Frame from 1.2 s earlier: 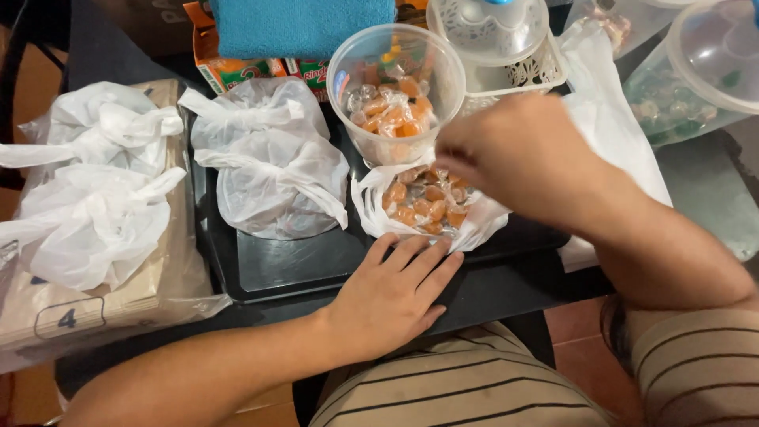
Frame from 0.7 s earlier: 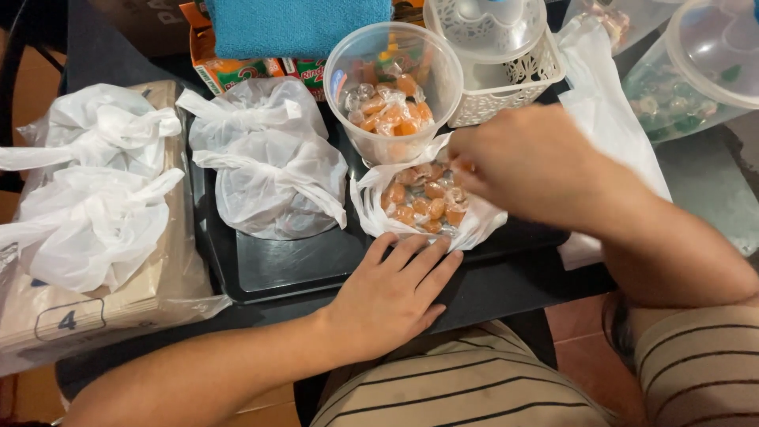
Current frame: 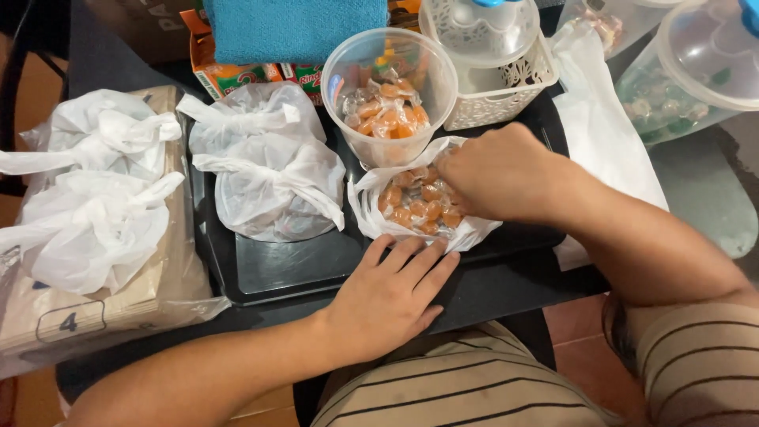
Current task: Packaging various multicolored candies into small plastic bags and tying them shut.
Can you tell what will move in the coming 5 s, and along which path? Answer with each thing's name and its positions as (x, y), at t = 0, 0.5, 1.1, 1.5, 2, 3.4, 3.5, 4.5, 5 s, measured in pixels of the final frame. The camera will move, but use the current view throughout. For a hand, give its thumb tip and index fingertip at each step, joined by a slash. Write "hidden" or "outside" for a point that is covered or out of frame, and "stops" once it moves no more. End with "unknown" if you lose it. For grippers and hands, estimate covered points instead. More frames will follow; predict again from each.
right hand: (470, 179)/(481, 183) (441, 101)/(441, 54) (454, 182)/(449, 166) (454, 160)/(472, 163) (448, 161)/(452, 160) (417, 194)/(413, 189) (415, 192)/(409, 189) (425, 119)/(423, 129) (434, 190)/(433, 192)

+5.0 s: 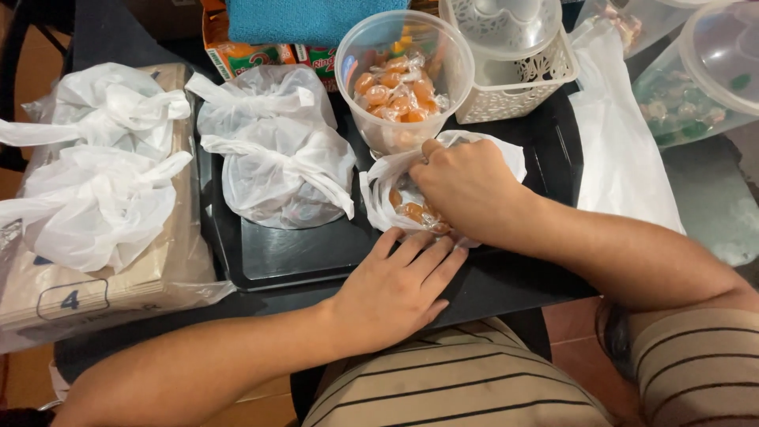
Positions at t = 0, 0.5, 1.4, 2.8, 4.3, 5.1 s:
left hand: (446, 302)/(467, 243) (446, 299)/(464, 248) (447, 300)/(462, 249) (448, 303)/(463, 250) (451, 304)/(467, 246) (418, 280)/(410, 226)
right hand: (442, 183)/(442, 186) (443, 89)/(463, 72) (444, 158)/(463, 167) (436, 196)/(432, 184) (440, 207)/(427, 193) (433, 202)/(425, 194)

